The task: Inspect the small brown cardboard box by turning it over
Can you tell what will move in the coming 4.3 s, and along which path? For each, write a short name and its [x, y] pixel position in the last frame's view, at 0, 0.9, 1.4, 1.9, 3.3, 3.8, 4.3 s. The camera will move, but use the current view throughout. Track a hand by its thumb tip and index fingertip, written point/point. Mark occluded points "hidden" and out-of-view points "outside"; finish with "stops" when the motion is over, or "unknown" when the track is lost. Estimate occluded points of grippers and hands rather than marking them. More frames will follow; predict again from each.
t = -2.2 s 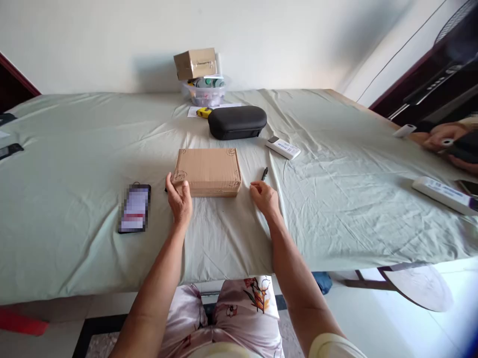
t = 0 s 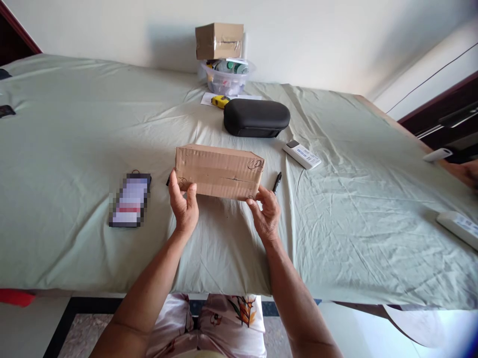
small brown cardboard box with pen markings: [219, 172] [222, 167] [220, 154] [223, 153] [241, 165] [240, 167] [244, 170]
left hand: [193, 185]/[173, 169] [203, 189]/[168, 163] [231, 205]/[196, 168] [224, 200]/[195, 168] [196, 191]/[194, 176] [236, 220]/[200, 176] [226, 206]/[211, 179]
right hand: [246, 198]/[251, 184] [251, 201]/[262, 190] [243, 197]/[247, 188] [243, 198]/[243, 195] [224, 215]/[230, 213] [235, 204]/[231, 212] [237, 201]/[240, 193]

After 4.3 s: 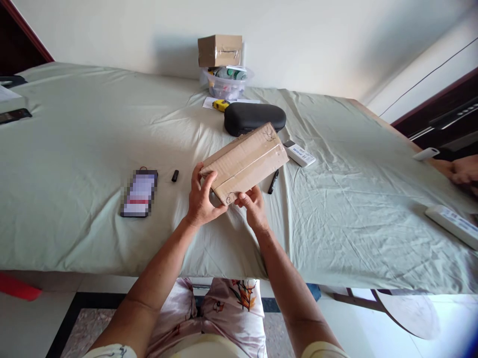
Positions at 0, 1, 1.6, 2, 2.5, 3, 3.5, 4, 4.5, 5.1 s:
small brown cardboard box with pen markings: [244, 164] [231, 168] [231, 168] [227, 174] [228, 177] [225, 159] [225, 159] [244, 157] [240, 164] [247, 171]
left hand: [228, 198]/[215, 172] [207, 182]/[196, 159] [202, 179]/[190, 158] [192, 175]/[188, 159] [191, 176]/[187, 160] [220, 188]/[211, 162] [217, 183]/[204, 160] [228, 196]/[204, 166] [231, 199]/[217, 172] [225, 204]/[223, 179]
right hand: [239, 192]/[241, 187] [271, 183]/[267, 191] [270, 181]/[266, 192] [264, 186]/[269, 176] [256, 194]/[263, 178] [248, 194]/[256, 183] [228, 201]/[233, 198] [238, 193]/[233, 197] [236, 195]/[231, 202] [274, 179]/[275, 178]

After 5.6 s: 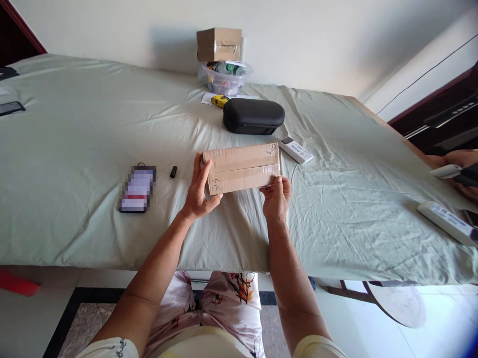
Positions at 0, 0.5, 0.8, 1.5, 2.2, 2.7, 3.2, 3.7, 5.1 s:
small brown cardboard box with pen markings: [242, 168] [230, 165] [221, 167] [223, 177] [231, 176] [230, 169] [230, 168] [222, 166] [229, 163]
left hand: [223, 194]/[208, 160] [206, 178]/[190, 155] [197, 171]/[177, 158] [180, 166]/[178, 175] [191, 166]/[189, 178] [216, 179]/[195, 173] [224, 183]/[195, 173] [209, 174]/[182, 158] [216, 182]/[218, 173]
right hand: [278, 175]/[273, 178] [264, 180]/[262, 177] [247, 192]/[263, 163] [257, 190]/[261, 174] [270, 181]/[268, 174] [240, 185]/[259, 176] [237, 183]/[254, 177] [248, 184]/[246, 179] [261, 179]/[257, 175]

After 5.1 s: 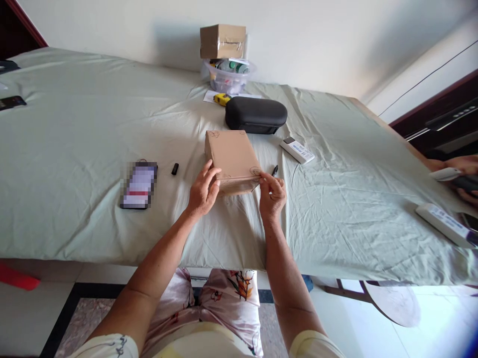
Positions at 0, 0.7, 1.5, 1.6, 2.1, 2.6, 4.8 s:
left hand: [218, 180]/[220, 171] [205, 183]/[205, 177] [224, 185]/[207, 179] [225, 185]/[206, 178] [218, 179]/[205, 181] [213, 178]/[201, 172] unknown
right hand: [263, 178]/[259, 174] [247, 185]/[247, 186] [231, 184]/[250, 187] [230, 185]/[249, 188] [246, 184]/[249, 187] [245, 186]/[245, 191] [269, 176]/[273, 173]

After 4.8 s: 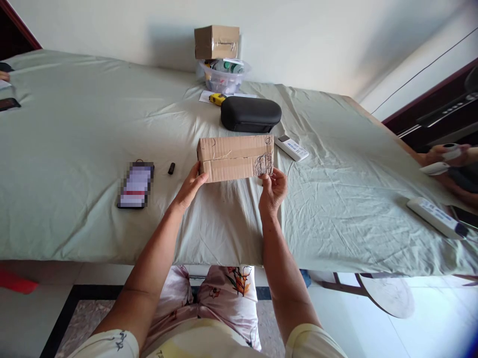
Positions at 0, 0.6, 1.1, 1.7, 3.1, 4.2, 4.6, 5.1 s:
small brown cardboard box with pen markings: [236, 158] [231, 164] [231, 159] [230, 158] [224, 155] [224, 161] [225, 157] [224, 156]
right hand: [264, 173]/[268, 170] [263, 174]/[261, 177] [253, 180]/[251, 179] [249, 180]/[249, 184] [227, 178]/[250, 171] [259, 175]/[257, 170] [253, 176]/[251, 176] [247, 185]/[247, 185]

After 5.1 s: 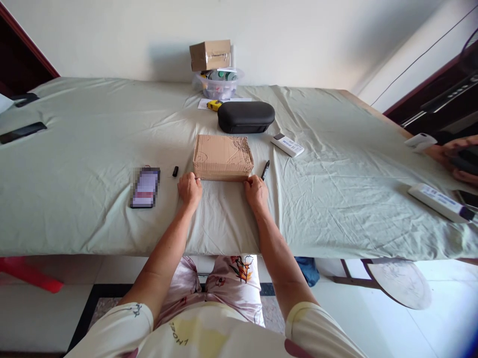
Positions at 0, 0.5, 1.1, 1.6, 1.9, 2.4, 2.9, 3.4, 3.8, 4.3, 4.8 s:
left hand: [196, 179]/[196, 179] [203, 179]/[196, 176] [217, 179]/[191, 167] [208, 176]/[193, 167] [197, 177]/[194, 166] [195, 176]/[195, 167] [195, 171]/[195, 167] [195, 170]/[192, 164] [195, 176]/[195, 174] [197, 177]/[196, 175] [217, 180]/[190, 164]
right hand: [246, 182]/[246, 183] [241, 182]/[248, 182] [227, 178]/[244, 179] [237, 178]/[246, 178] [245, 180]/[249, 178] [245, 179]/[249, 177] [248, 176]/[251, 174] [256, 174]/[260, 172] [248, 177]/[250, 175] [242, 181]/[246, 180] [226, 181]/[244, 172]

